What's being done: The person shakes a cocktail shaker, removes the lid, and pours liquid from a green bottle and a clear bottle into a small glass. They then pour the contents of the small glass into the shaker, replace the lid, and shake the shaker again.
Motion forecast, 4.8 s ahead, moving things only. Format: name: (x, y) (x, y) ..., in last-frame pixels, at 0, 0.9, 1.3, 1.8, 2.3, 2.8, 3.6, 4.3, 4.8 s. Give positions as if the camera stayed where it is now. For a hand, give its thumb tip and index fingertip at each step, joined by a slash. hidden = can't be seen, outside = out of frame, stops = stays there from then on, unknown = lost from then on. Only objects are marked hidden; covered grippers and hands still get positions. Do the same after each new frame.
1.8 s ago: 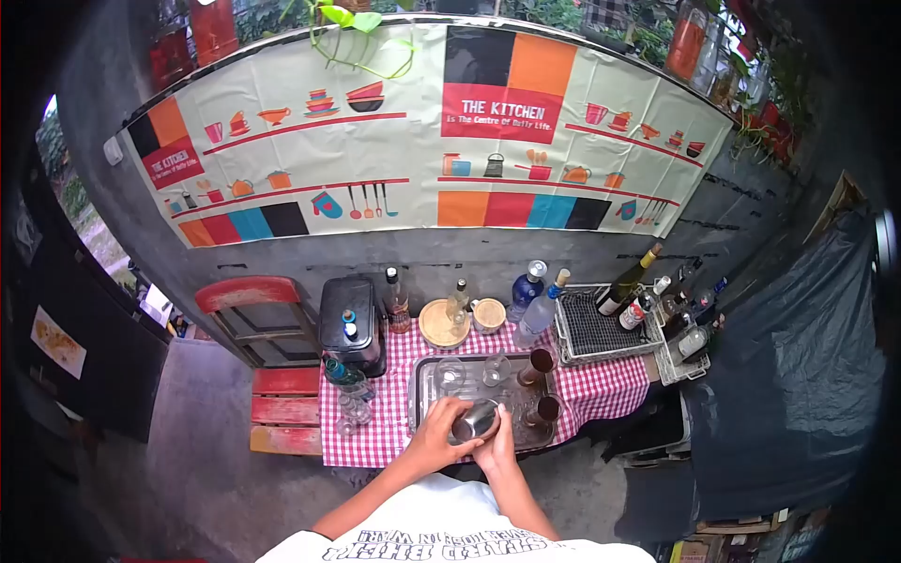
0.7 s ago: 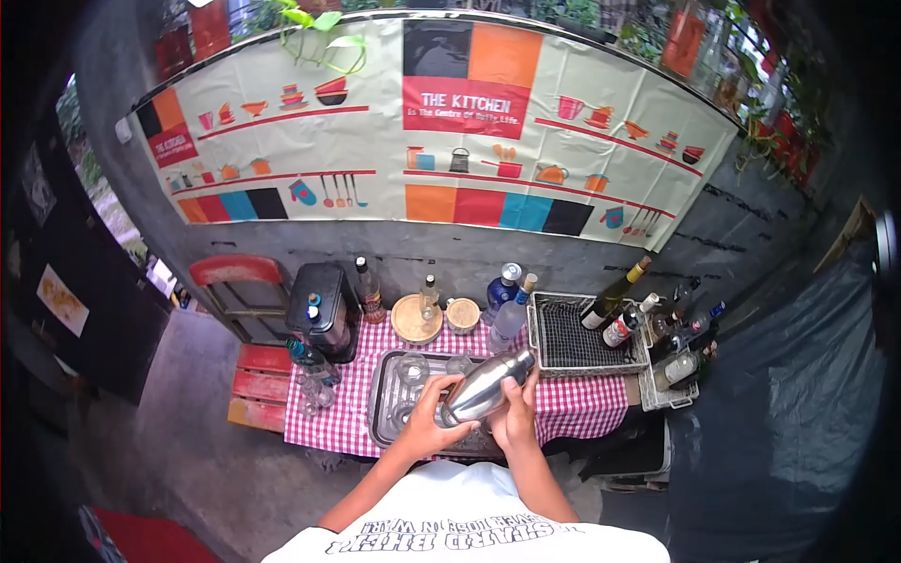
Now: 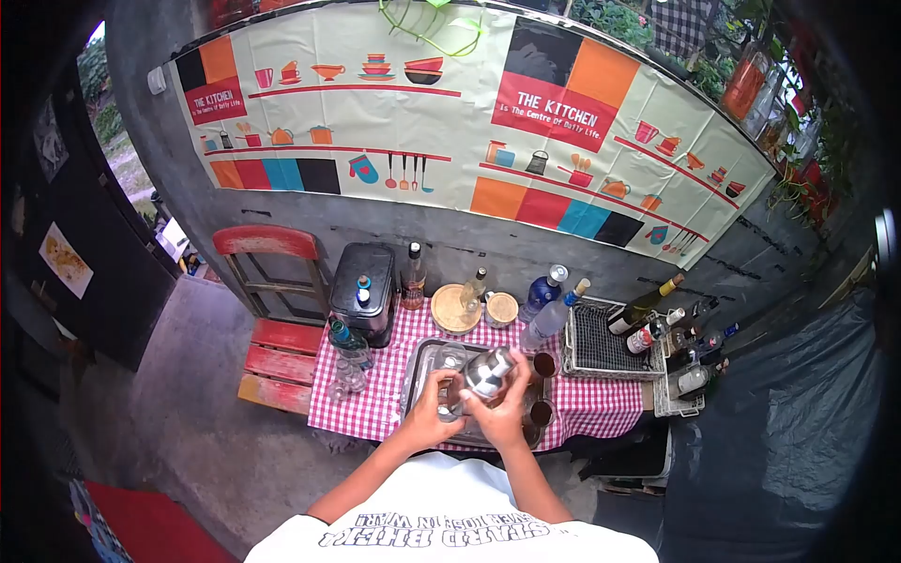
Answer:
steel cocktail shaker cup: (466, 391) (396, 403) (379, 382) (400, 385) (508, 410) (533, 439) (568, 448) (536, 457) (518, 455)
steel shaker strainer lid: (489, 372) (417, 391) (409, 363) (433, 364) (542, 396) (539, 426) (596, 430) (559, 440) (546, 432)
small steel shaker cap: (503, 359) (448, 357) (424, 356) (449, 354) (556, 392) (542, 416) (611, 420) (570, 433) (561, 421)
left hand: (466, 420)/(453, 374) (388, 427)/(385, 388) (377, 414)/(368, 368) (395, 417)/(385, 370) (500, 434)/(504, 396) (535, 448)/(528, 407) (556, 471)/(561, 432) (542, 480)/(533, 445) (514, 481)/(507, 438)
right hand: (463, 395)/(512, 350) (438, 388)/(423, 384) (376, 377)/(430, 349) (415, 378)/(457, 353) (538, 399)/(544, 390) (521, 447)/(567, 413) (580, 444)/(620, 413) (564, 437)/(558, 424) (530, 447)/(571, 412)

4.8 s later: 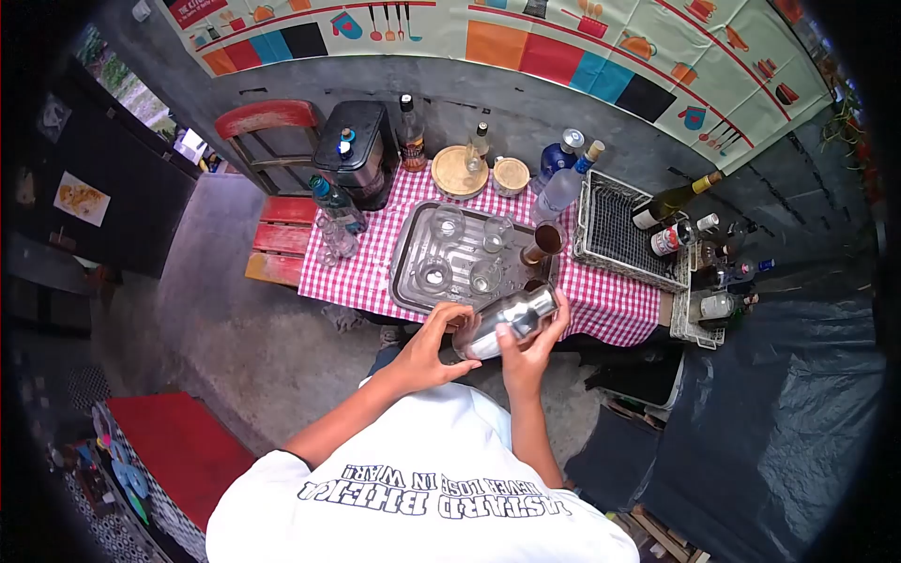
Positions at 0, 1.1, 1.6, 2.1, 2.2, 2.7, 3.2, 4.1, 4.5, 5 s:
steel cocktail shaker cup: (484, 334) (381, 289) (424, 276) (518, 300) (527, 303) (553, 310) (557, 319) (501, 326) (527, 314) (458, 288)
steel shaker strainer lid: (522, 311) (412, 273) (439, 270) (538, 294) (549, 296) (564, 301) (565, 305) (506, 309) (539, 296) (465, 266)
small steel shaker cap: (543, 300) (425, 263) (460, 261) (574, 286) (587, 287) (611, 295) (637, 284) (592, 275) stops
left hand: (478, 367)/(473, 309) (380, 298)/(396, 274) (432, 305)/(438, 246) (530, 328)/(535, 270) (541, 329)/(543, 272) (565, 336)/(563, 278) (566, 345)/(556, 283) (520, 344)/(496, 291) (542, 340)/(523, 279) (448, 340)/(445, 265)
right hand: (498, 325)/(558, 293) (392, 276)/(442, 260) (439, 276)/(459, 249) (551, 298)/(563, 276) (563, 299)/(577, 282) (587, 302)/(596, 281) (634, 280)/(615, 274) (593, 304)/(606, 284) (548, 348)/(578, 294) (433, 293)/(479, 245)

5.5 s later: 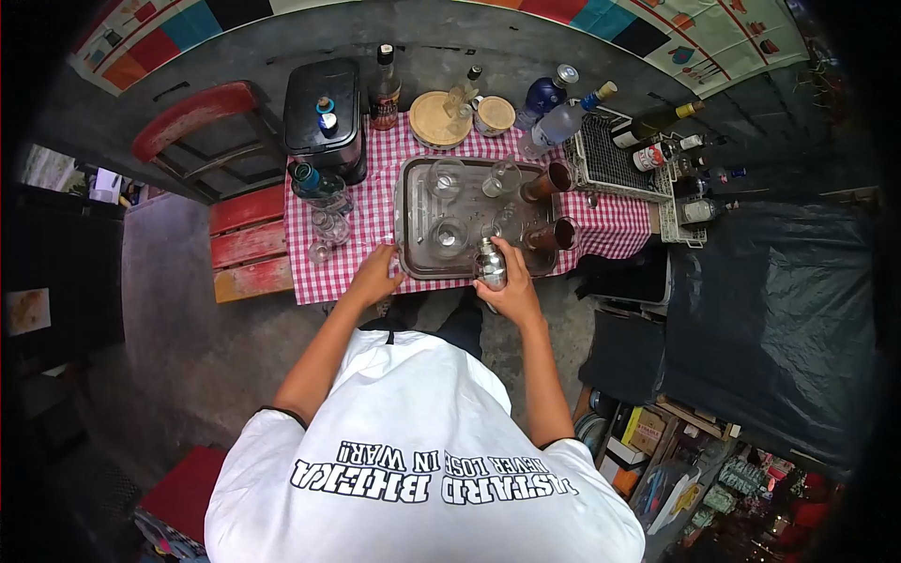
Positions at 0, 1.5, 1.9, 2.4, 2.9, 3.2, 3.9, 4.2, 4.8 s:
steel shaker strainer lid: (489, 255) (469, 247) (471, 248) (471, 251) (462, 247) (474, 242) (461, 244) (472, 239) (457, 250)
left hand: (405, 278)/(397, 246) (391, 292)/(384, 247) unknown
right hand: (479, 284)/(495, 239) (465, 271)/(467, 224) (467, 271)/(469, 224) (467, 275)/(470, 229) (459, 274)/(460, 229) (467, 266)/(470, 221) (458, 268)/(457, 224) (467, 261)/(469, 219) (455, 275)/(453, 232)

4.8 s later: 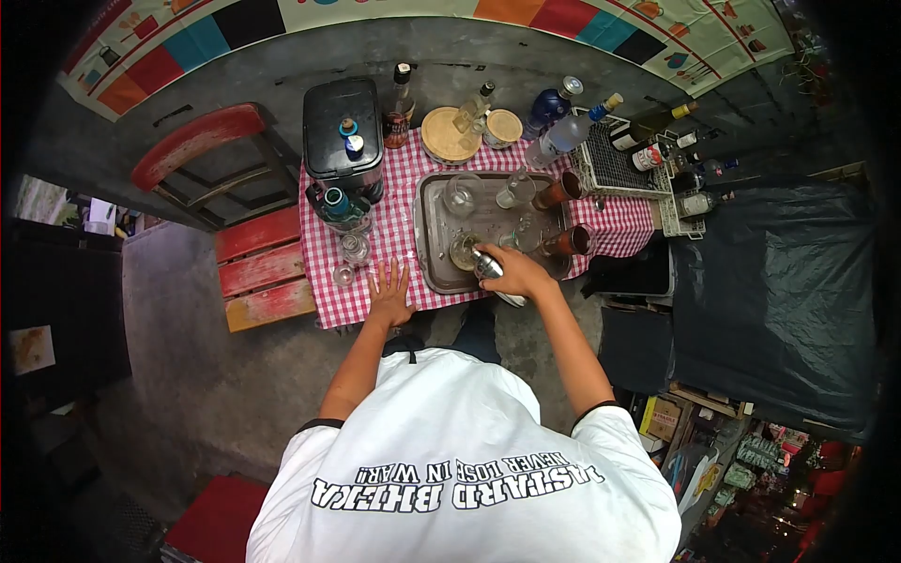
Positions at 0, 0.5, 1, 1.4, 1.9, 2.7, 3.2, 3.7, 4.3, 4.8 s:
steel cocktail shaker cup: (503, 281) (514, 276) (510, 272) (511, 261) (498, 253) stops
steel shaker strainer lid: (484, 263) (497, 257) (487, 255) (484, 253) (474, 251) stops
right hand: (485, 287)/(478, 246) (497, 279)/(492, 238) (489, 278)/(480, 237) (492, 274)/(476, 237) (484, 271)/(468, 237) (486, 269)/(468, 240) (494, 273)/(466, 238) stops

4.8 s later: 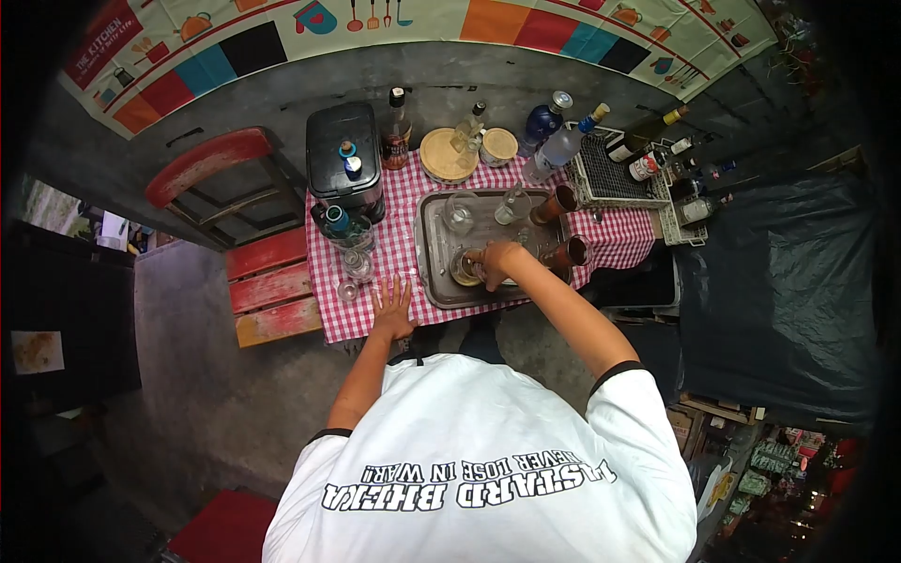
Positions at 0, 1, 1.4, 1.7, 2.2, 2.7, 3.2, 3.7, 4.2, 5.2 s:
steel cocktail shaker cup: (494, 263) (587, 240) (607, 256) (599, 253) (601, 248) (590, 245) (563, 259) (461, 289) (422, 295) (477, 281)
steel shaker strainer lid: (476, 266) (599, 213) (615, 230) (605, 228) (610, 227) (599, 222) (591, 235) (487, 260) (442, 267) (512, 252)
small steel shaker cap: (597, 217) (597, 217) (597, 217) (597, 217) (599, 215) (614, 213) (627, 215) (514, 239) (452, 251) (533, 239)
left hand: (420, 323)/(407, 280) (597, 271)/(558, 213) (626, 273)/(586, 233) (618, 265)/(577, 236) (616, 266)/(582, 232) (608, 265)/(560, 216) (580, 286)/(556, 225) (482, 320)/(456, 251) (443, 327)/(422, 252) (502, 307)/(454, 226)
right hand: (494, 292)/(466, 255) (597, 258)/(591, 187) (622, 221)/(616, 202) (593, 226)/(600, 216) (590, 224)/(595, 212) (608, 215)/(607, 218) (611, 234)/(604, 204) (508, 282)/(502, 216) (464, 284)/(453, 220) (515, 286)/(486, 213)

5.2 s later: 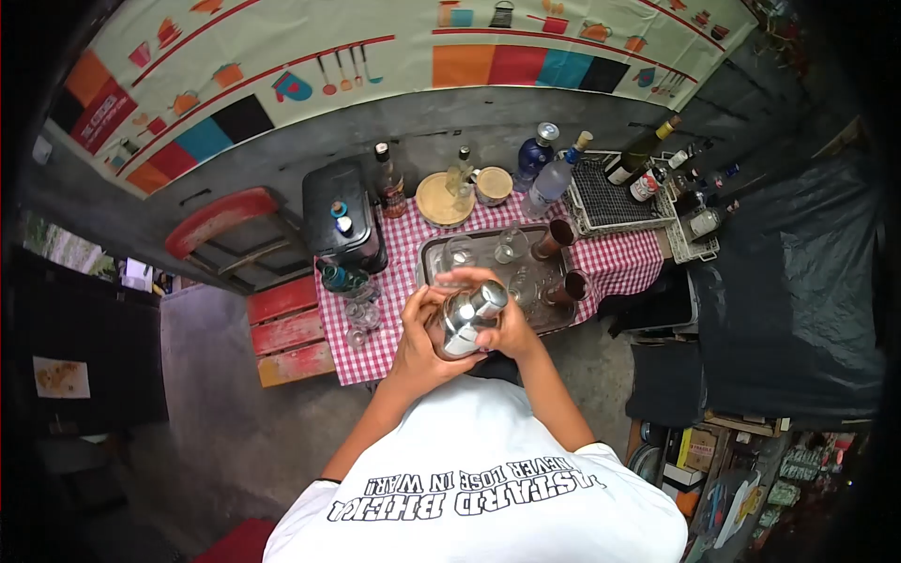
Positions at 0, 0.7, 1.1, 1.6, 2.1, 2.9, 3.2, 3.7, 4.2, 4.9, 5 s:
steel cocktail shaker cup: (452, 334) (582, 278) (605, 287) (629, 274) (622, 273) (604, 272) (594, 277) (531, 284) (438, 277) stops
steel shaker strainer lid: (474, 310) (629, 246) (707, 215) (633, 239) (617, 249) (605, 246) stops
small steel shaker cap: (490, 297) (635, 238) (717, 207) (635, 231) (619, 243) (608, 243) stops
left hand: (481, 356)/(424, 285) (604, 305)/(574, 252) (621, 313)/(587, 267) (639, 298)/(623, 245) (639, 294)/(613, 249) (625, 294)/(597, 253) (610, 300)/(584, 258) (538, 310)/(515, 263) (419, 348)/(402, 320) (368, 360)/(355, 339) (361, 360)/(348, 339)
right hand: (479, 342)/(456, 269) (612, 265)/(607, 234) (706, 229)/(687, 199) (626, 230)/(622, 230) (607, 257)/(613, 237) (608, 258)/(610, 246) (627, 265)/(619, 243) (541, 310)/(525, 253) (445, 296)/(432, 256) (454, 301)/(430, 266) (444, 295)/(425, 262)

